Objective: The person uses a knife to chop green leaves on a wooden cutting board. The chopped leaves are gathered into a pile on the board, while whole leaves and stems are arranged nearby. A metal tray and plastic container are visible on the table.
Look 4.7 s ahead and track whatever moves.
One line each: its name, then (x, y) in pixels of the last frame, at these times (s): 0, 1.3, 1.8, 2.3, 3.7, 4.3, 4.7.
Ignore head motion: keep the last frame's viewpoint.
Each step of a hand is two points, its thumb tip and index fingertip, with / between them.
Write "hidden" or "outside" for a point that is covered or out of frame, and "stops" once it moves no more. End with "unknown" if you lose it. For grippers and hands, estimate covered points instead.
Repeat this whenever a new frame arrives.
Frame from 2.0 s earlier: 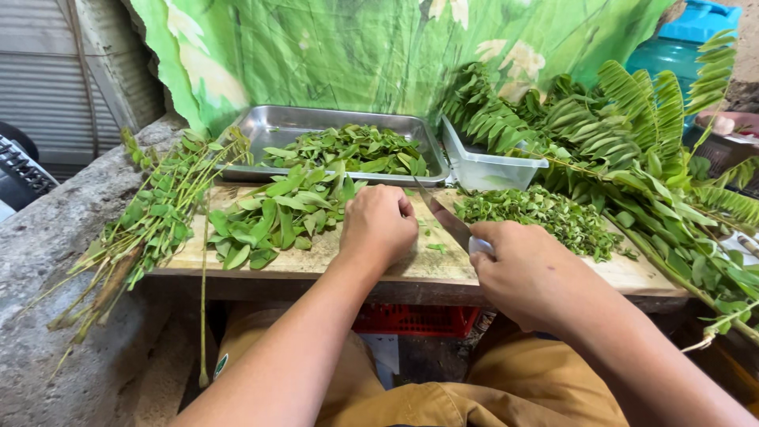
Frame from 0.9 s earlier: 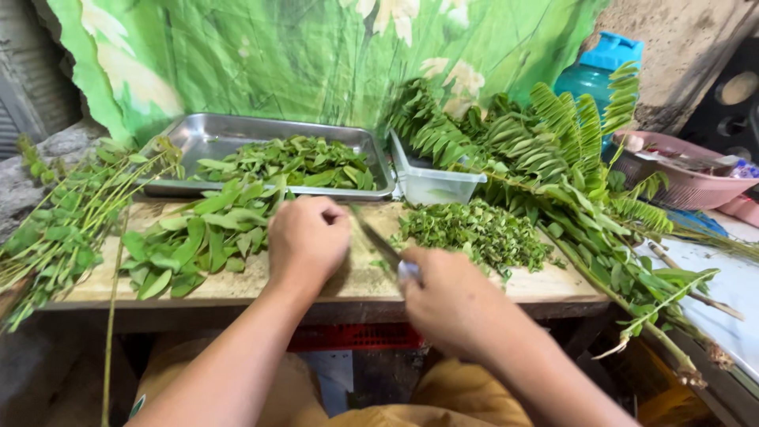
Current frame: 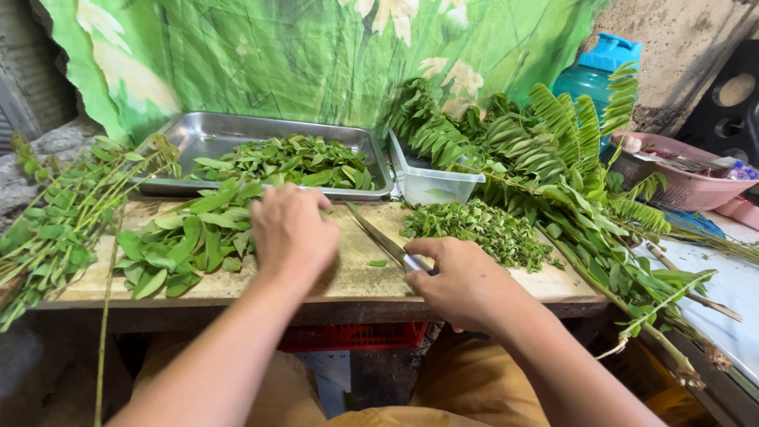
kitchen knife with blue and white handle: (395, 250) (399, 245) (420, 241) (421, 241) (400, 250) (403, 257) (409, 261)
small bunch of green leaves: hidden (348, 193) (368, 221) (376, 234) stops
left hand: (320, 221)/(324, 214) (353, 200)/(351, 203) (358, 210)/(363, 209) (372, 229)/(373, 224) (366, 231)/(368, 234) (359, 229)/(365, 231) (354, 227)/(361, 235)
right hand: (405, 275)/(406, 247) (412, 266)/(410, 244) (423, 261)/(426, 244) (424, 263)/(428, 247) (411, 262)/(413, 270) (408, 269)/(407, 269) (420, 280)/(425, 286)

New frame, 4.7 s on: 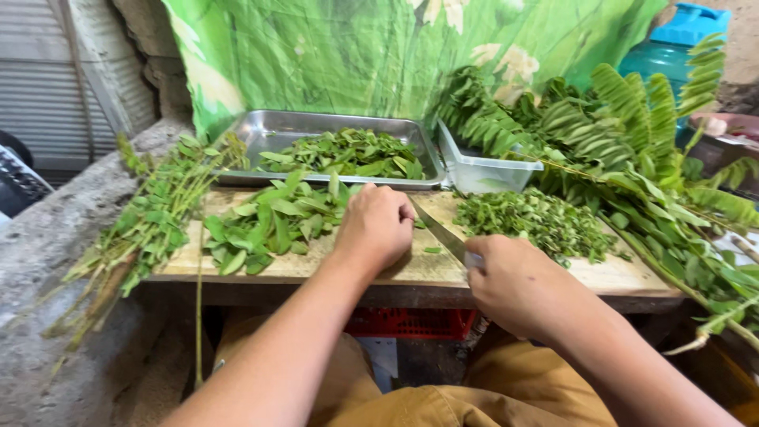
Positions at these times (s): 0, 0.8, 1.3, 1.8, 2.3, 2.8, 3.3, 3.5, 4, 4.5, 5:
kitchen knife with blue and white handle: (457, 247) (451, 240) (453, 241) (470, 238) (445, 241) (440, 239) (467, 249) (453, 250) (450, 250) (428, 248) (452, 252)
right hand: (469, 265)/(473, 272) (465, 256)/(463, 257) (462, 256)/(461, 261) (486, 257)/(486, 258) (458, 255)/(462, 262) (449, 247)/(447, 256) (475, 266)/(480, 267) (464, 265)/(476, 278) (478, 277)/(449, 235) (451, 263)/(427, 217) (466, 270)/(444, 236)

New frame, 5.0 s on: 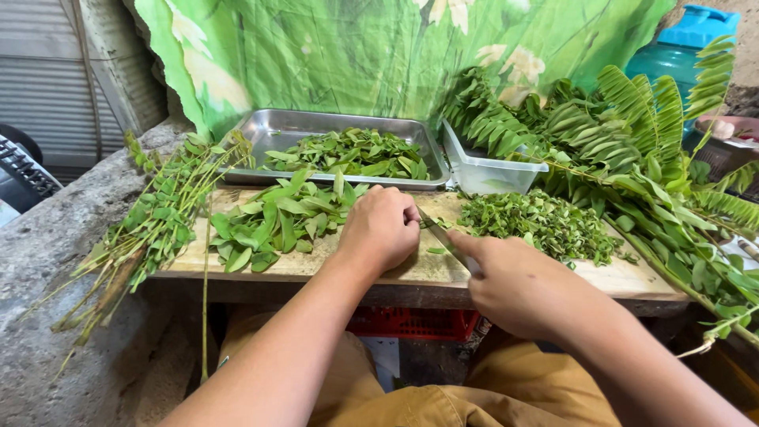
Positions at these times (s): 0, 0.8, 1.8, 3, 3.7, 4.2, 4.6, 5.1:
kitchen knife with blue and white handle: (458, 251) (457, 249) (459, 248) (458, 256) (451, 247) (461, 243) (485, 229) (471, 223)
left hand: (411, 217)/(413, 221) (417, 219)/(414, 223) (410, 219)/(411, 220) (410, 220)/(406, 224) (391, 204)/(397, 210) (395, 207)/(398, 214) (396, 207)/(398, 209) (339, 187)/(340, 187)
right hand: (472, 269)/(450, 235) (471, 270)/(453, 235) (472, 261)/(453, 229) (473, 273)/(453, 241) (471, 262)/(447, 233) (475, 261)/(457, 223) (486, 241)/(480, 205) (482, 245)/(466, 213)

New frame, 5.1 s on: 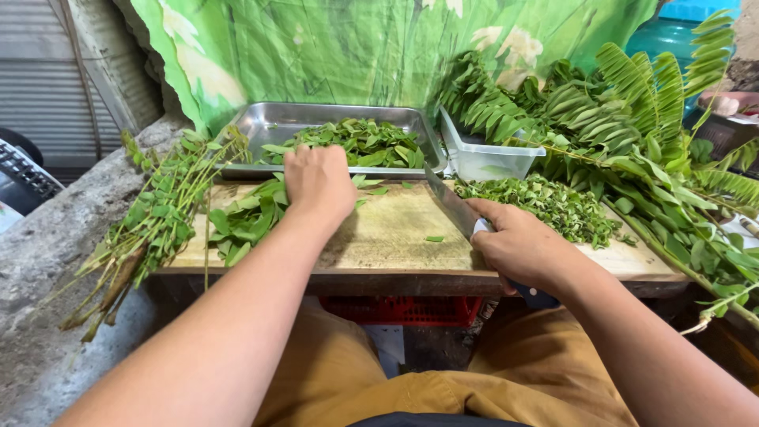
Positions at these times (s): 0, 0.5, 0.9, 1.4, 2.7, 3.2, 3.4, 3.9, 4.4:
kitchen knife with blue and white handle: (465, 215) (466, 214) (464, 216) (465, 221) (464, 226) (462, 226) (447, 230) (455, 236) (459, 224)
small bunch of green leaves: (361, 183) (405, 205) (415, 209) (409, 205) (408, 210) (413, 211) stops
left hand: (332, 182)/(334, 183) (393, 201)/(404, 203) (407, 204)/(413, 206) (404, 207)/(412, 211) (398, 198)/(408, 197) (399, 200)/(401, 208) (398, 206)/(404, 210) (397, 207)/(405, 210) (405, 204)/(406, 209)
right hand: (475, 237)/(460, 205) (479, 239)/(469, 203) (477, 240)/(463, 206) (469, 248)/(468, 210) (488, 248)/(480, 251) (476, 243)/(478, 254) (467, 243)/(469, 265) (473, 251)/(475, 271) (479, 247)/(477, 257)

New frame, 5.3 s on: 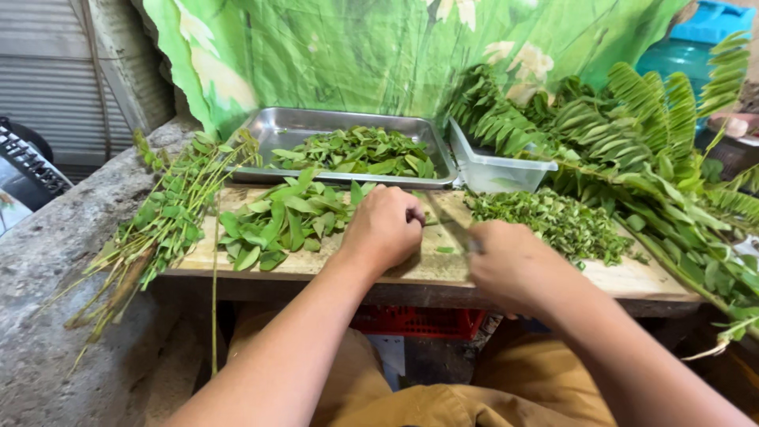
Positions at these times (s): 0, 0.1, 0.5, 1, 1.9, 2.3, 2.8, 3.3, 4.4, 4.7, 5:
kitchen knife with blue and white handle: (461, 235) (472, 231) (454, 236) (451, 231) (463, 241) (472, 232) (478, 227) (496, 234) (480, 234) (477, 236) (472, 235)
small bunch of green leaves: hidden hidden hidden hidden hidden hidden hidden hidden (338, 203) (371, 211) (408, 219)
left hand: (411, 217)/(418, 223) (411, 216)/(420, 218) (413, 215)/(419, 221) (426, 223)/(419, 228) (422, 220)/(419, 225) (424, 222)/(427, 225) (418, 211)/(431, 213) (418, 219)/(418, 222) (323, 191)/(319, 181) (354, 164)/(355, 163) (406, 218)/(410, 212)
right hand: (476, 249)/(473, 265) (494, 251)/(488, 263) (465, 251)/(464, 265) (460, 242)/(459, 246) (486, 262)/(487, 281) (497, 258)/(488, 262) (486, 245)/(485, 248) (504, 253)/(500, 248) (484, 251)/(484, 232) (484, 254)/(484, 233) (482, 252)/(475, 237)

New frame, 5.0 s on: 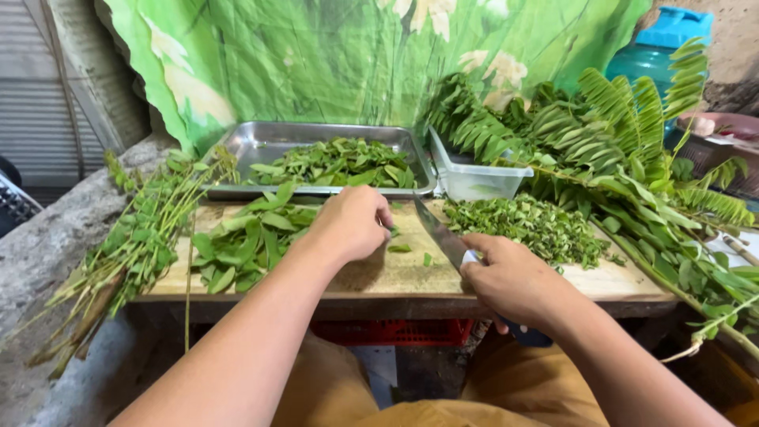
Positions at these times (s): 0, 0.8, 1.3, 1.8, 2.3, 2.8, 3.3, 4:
kitchen knife with blue and white handle: (453, 247) (447, 255) (433, 248) (434, 248) (464, 262) (450, 260) (427, 248) (432, 255)
small bunch of green leaves: (390, 232) (407, 231) (405, 239) (409, 235) (407, 239) stops
left hand: (388, 232)/(391, 225) (393, 233)/(395, 237) (389, 231)/(399, 237) (393, 235)/(395, 243) (390, 234)/(396, 239) stops
right hand: (463, 263)/(457, 248) (454, 271)/(460, 277) (445, 261)/(448, 271) (454, 264)/(454, 277) (486, 279)/(477, 272) (476, 280)/(483, 298) (441, 261)/(442, 270) (447, 268)/(451, 281)

